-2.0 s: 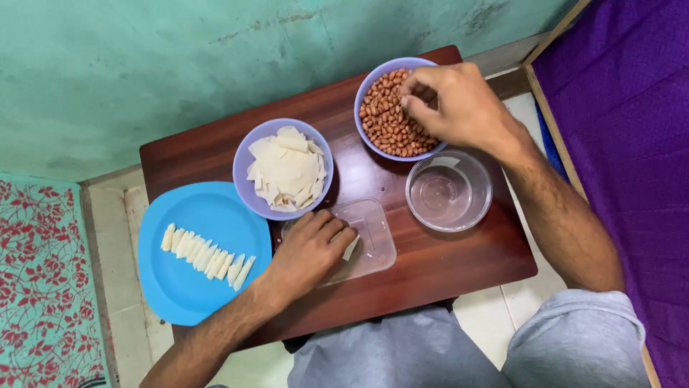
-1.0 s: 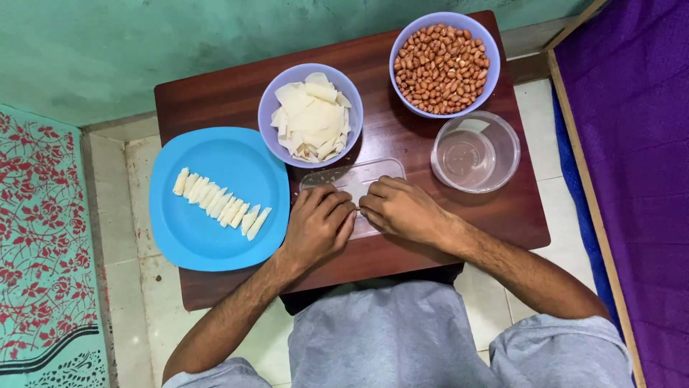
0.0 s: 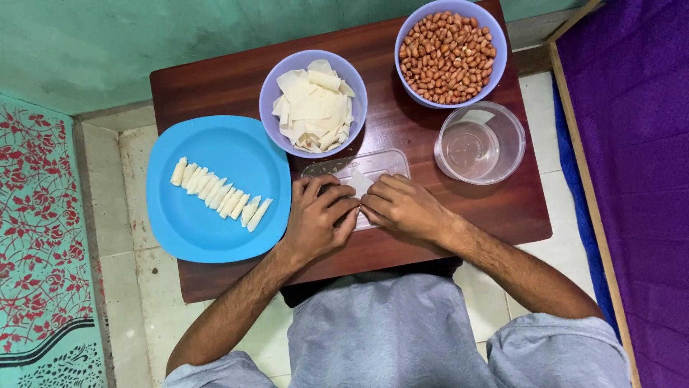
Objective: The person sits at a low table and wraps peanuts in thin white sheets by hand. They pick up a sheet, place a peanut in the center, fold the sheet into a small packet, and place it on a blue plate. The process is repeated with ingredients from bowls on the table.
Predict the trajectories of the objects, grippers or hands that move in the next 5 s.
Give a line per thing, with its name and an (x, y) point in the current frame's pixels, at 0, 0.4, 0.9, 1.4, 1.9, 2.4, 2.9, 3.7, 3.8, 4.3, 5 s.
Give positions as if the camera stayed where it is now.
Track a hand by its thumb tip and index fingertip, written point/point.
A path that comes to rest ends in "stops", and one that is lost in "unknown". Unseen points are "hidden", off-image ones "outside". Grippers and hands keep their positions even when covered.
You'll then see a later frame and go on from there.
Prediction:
left hand: (357, 207)/(357, 206) (357, 205)/(357, 205) (359, 206)/(360, 203) (359, 202)/(358, 202) (360, 203)/(358, 201) (357, 199)/(355, 198) (359, 198)/(354, 201) (358, 197)/(356, 197) (358, 195)/(354, 196) (357, 193)/(356, 190) (356, 191)/(353, 189)
right hand: (362, 207)/(369, 205) (364, 203)/(369, 203) (364, 204)/(368, 203) (365, 206)/(369, 205) (364, 200)/(370, 198) (365, 199)/(369, 196) (367, 196)/(372, 197) (364, 195)/(372, 194) (364, 196)/(373, 194) (367, 192)/(372, 190) (365, 186)/(371, 186)

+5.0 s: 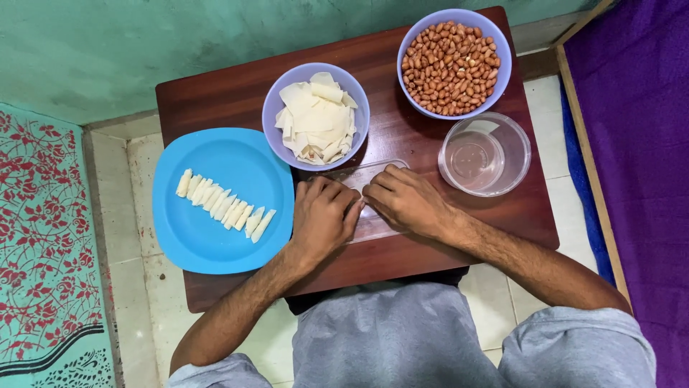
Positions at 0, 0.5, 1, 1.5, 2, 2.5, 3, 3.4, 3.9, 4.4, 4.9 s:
thin white sheet rolled into a packet: (362, 196) (362, 198) (362, 199) (363, 200) (364, 196) (362, 196) (359, 191) (360, 189) (364, 194) (361, 179) (343, 166)
left hand: (360, 202)/(357, 200) (362, 201)/(356, 198) (361, 202)/(353, 202) (362, 203)/(355, 204) (363, 204)/(358, 202) (359, 199)/(358, 195) (356, 194)/(355, 192) (361, 198)/(357, 191) (362, 199)/(359, 195) (362, 188)/(356, 174) (344, 171)/(345, 162)
right hand: (368, 197)/(374, 197) (365, 205)/(368, 196) (366, 207)/(365, 194) (366, 207)/(365, 195) (369, 201)/(370, 198) (370, 198)/(370, 194) (369, 194)/(370, 192) (368, 193)/(369, 191) (371, 196)/(360, 181) (364, 182)/(363, 176) (352, 182)/(348, 170)

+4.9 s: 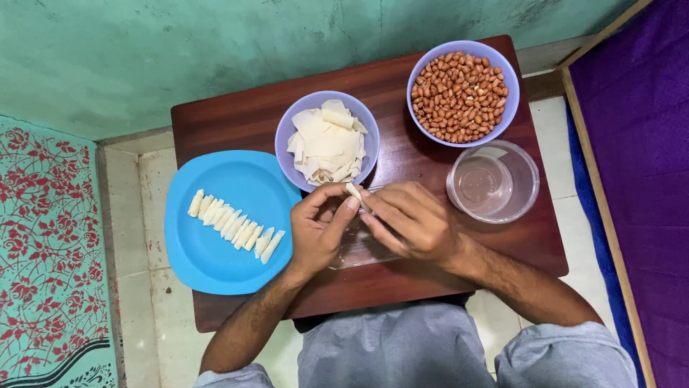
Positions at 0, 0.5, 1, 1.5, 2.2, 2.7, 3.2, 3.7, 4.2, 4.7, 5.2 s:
thin white sheet rolled into a packet: (356, 195) (365, 207) (364, 209) (361, 207) (362, 210) (361, 210) (359, 198) (363, 205) (367, 209) stops
left hand: (356, 199)/(358, 190) (362, 207)/(357, 197) (360, 210)/(337, 206) (357, 208)/(333, 205) (358, 210)/(334, 207) (357, 210)/(334, 207) (354, 200)/(331, 208) (372, 213)/(349, 204) (373, 215)/(365, 196) (376, 217)/(370, 211) (372, 218)/(353, 189)
right hand: (365, 212)/(362, 200) (440, 228)/(471, 181) (446, 248)/(468, 186) (476, 178)/(478, 170) (393, 214)/(387, 213) (384, 215)/(378, 215) (364, 220)/(359, 193) (375, 207)/(371, 201) (375, 206)/(376, 205) (373, 211)/(379, 203) (375, 218)/(381, 211)

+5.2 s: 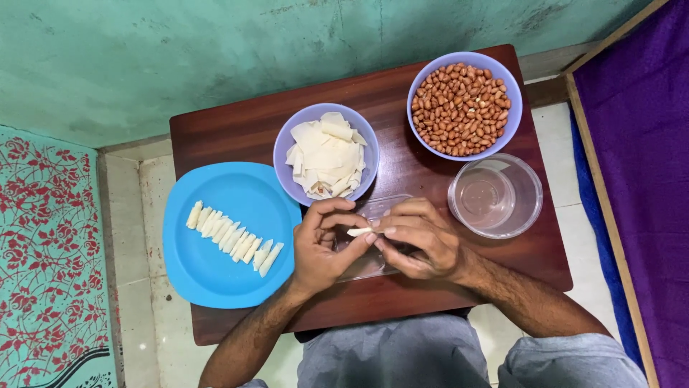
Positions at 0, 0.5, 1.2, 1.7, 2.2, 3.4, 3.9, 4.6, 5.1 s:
left hand: (373, 236)/(354, 206) (374, 237)/(354, 206) (370, 232)/(350, 206) (374, 238)/(360, 208) (359, 221)/(359, 213) (374, 231)/(372, 228) (375, 229)/(372, 220) (372, 233)/(359, 216) (372, 230)/(360, 221)
right hand: (376, 237)/(382, 231) (374, 237)/(376, 227) (371, 232)/(370, 222) (372, 238)/(368, 229) (375, 223)/(383, 225) (421, 204)/(414, 232) (383, 234)/(400, 202) (412, 202)/(411, 231) (379, 218)/(369, 205)

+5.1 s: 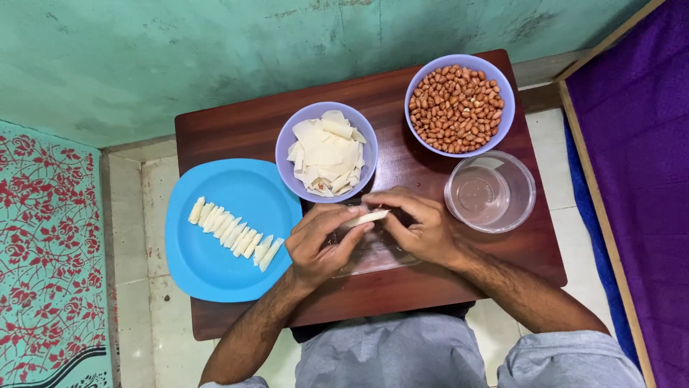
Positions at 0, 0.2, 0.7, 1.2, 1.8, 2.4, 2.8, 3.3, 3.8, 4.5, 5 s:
thin white sheet rolled into a packet: (366, 218) (367, 217) (374, 222) (367, 220) (327, 263) (256, 259) (261, 258) (265, 257) stops
left hand: (370, 219)/(359, 210) (369, 218)/(362, 214) (374, 223)/(370, 215) (368, 222)/(358, 212) (323, 276)/(317, 281) (242, 276)/(240, 279) (232, 268)/(237, 265) (229, 267)/(237, 261) (269, 244)/(267, 244) (326, 175)/(326, 146) (304, 149)/(310, 140)
right hand: (377, 210)/(367, 197) (371, 232)/(370, 199) (376, 230)/(380, 198) (389, 196)/(385, 179) (328, 268)/(321, 258) (262, 252)/(259, 247) (256, 238)/(253, 237) (261, 237)/(255, 233) (301, 224)/(301, 226) (341, 168)/(343, 140) (361, 153)/(362, 142)

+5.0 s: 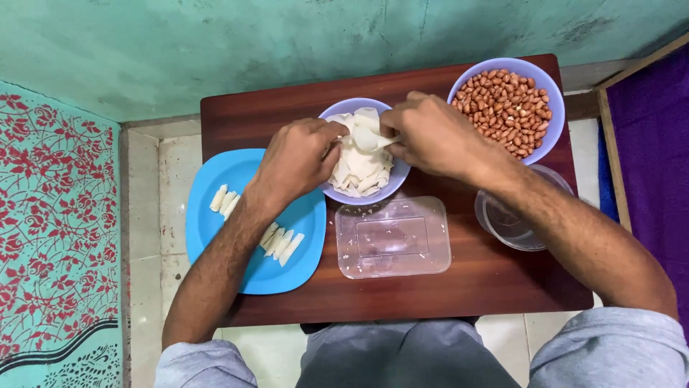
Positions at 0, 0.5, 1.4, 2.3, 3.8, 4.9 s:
thin white sheet: (368, 137) (364, 147) (351, 148) (381, 144) (401, 192) (395, 206)
left hand: (335, 146)/(343, 137) (358, 150)/(359, 127) (331, 149)/(341, 146) (346, 155)/(334, 120) (393, 220)/(376, 164) (385, 227)/(343, 171)
right hand: (395, 155)/(397, 144) (373, 155)/(372, 142) (375, 150)/(364, 130) (392, 134)/(387, 129) (413, 216)/(415, 171) (396, 259)/(383, 221)

